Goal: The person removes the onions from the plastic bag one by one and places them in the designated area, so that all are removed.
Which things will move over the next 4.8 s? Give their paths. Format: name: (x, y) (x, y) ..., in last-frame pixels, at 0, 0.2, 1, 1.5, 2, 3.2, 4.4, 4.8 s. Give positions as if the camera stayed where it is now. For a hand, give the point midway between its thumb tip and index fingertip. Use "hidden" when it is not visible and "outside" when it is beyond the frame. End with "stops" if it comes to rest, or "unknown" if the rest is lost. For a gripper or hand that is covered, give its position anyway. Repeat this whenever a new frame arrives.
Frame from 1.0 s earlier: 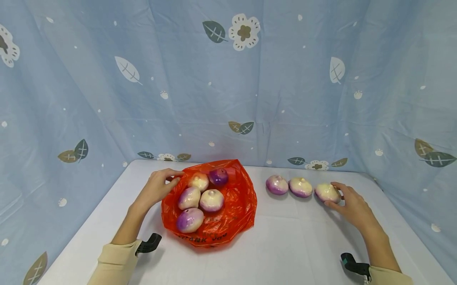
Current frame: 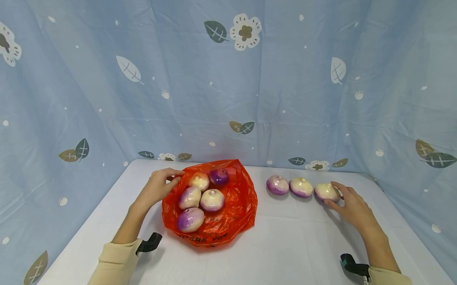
right hand: (330, 195) (330, 196) (330, 192) (320, 189) (309, 190) (283, 200) (245, 204) (225, 202)

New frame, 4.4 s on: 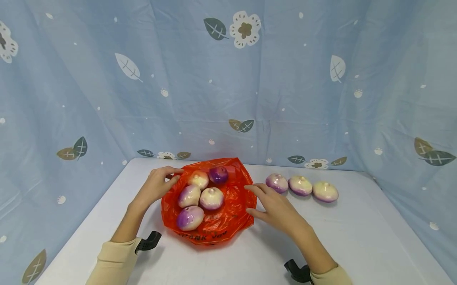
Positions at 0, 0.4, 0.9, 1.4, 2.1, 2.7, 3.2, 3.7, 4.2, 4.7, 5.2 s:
cream and purple onion: (211, 199) (211, 199) (211, 199) (211, 199) (210, 200) (213, 202) (218, 204) (228, 199) (242, 194) (259, 192) (275, 190)
right hand: (244, 202) (225, 200) (216, 199) (212, 199) (209, 203) (212, 205) (217, 209) (226, 204) (241, 200) (259, 198) (276, 195)

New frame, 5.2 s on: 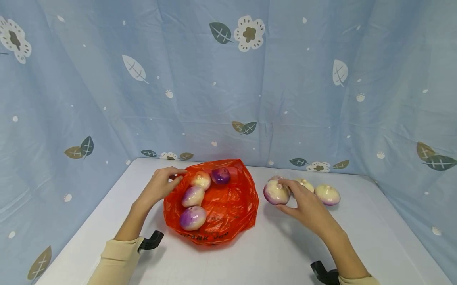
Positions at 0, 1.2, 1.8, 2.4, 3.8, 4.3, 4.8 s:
cream and purple onion: (277, 192) (323, 188) (344, 189) (355, 195) (353, 202) stops
right hand: (278, 196) (327, 192) (348, 191) (358, 196) (356, 203) (358, 202) (350, 195)

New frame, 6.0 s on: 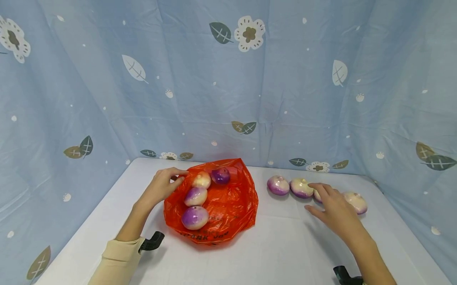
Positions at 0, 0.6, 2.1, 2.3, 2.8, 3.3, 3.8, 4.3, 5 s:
violet and white onion: (195, 218) (195, 218) (195, 218) (195, 218) (195, 218) (194, 218) (194, 217) (198, 219) (210, 218)
right hand: (309, 199) (286, 201) (215, 207) (204, 211) (195, 218) (189, 222) (190, 222) (192, 222) (206, 222)

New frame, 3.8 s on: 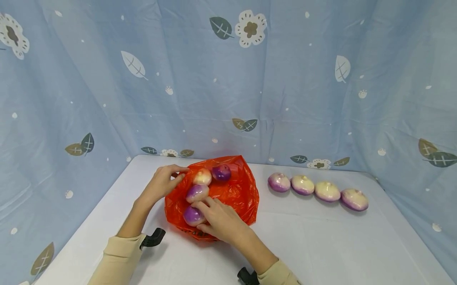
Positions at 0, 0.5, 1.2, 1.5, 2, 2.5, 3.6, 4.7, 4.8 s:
violet and white onion: (196, 215) (199, 216) (211, 215) (219, 211) (242, 196) (260, 193) (279, 199) stops
right hand: (191, 219) (194, 219) (207, 220) (215, 215) (239, 200) (257, 197) (279, 202) (283, 204) (283, 204)

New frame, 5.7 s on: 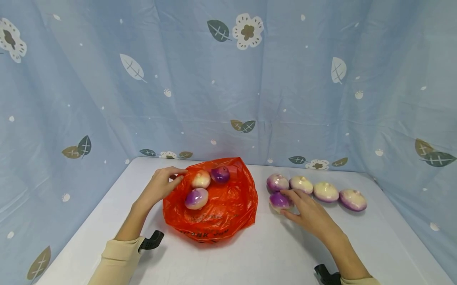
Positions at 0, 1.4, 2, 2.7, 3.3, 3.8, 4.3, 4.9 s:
right hand: (281, 204) (263, 199) (243, 201) (217, 205) (206, 206) (197, 202) (196, 203) (193, 205)

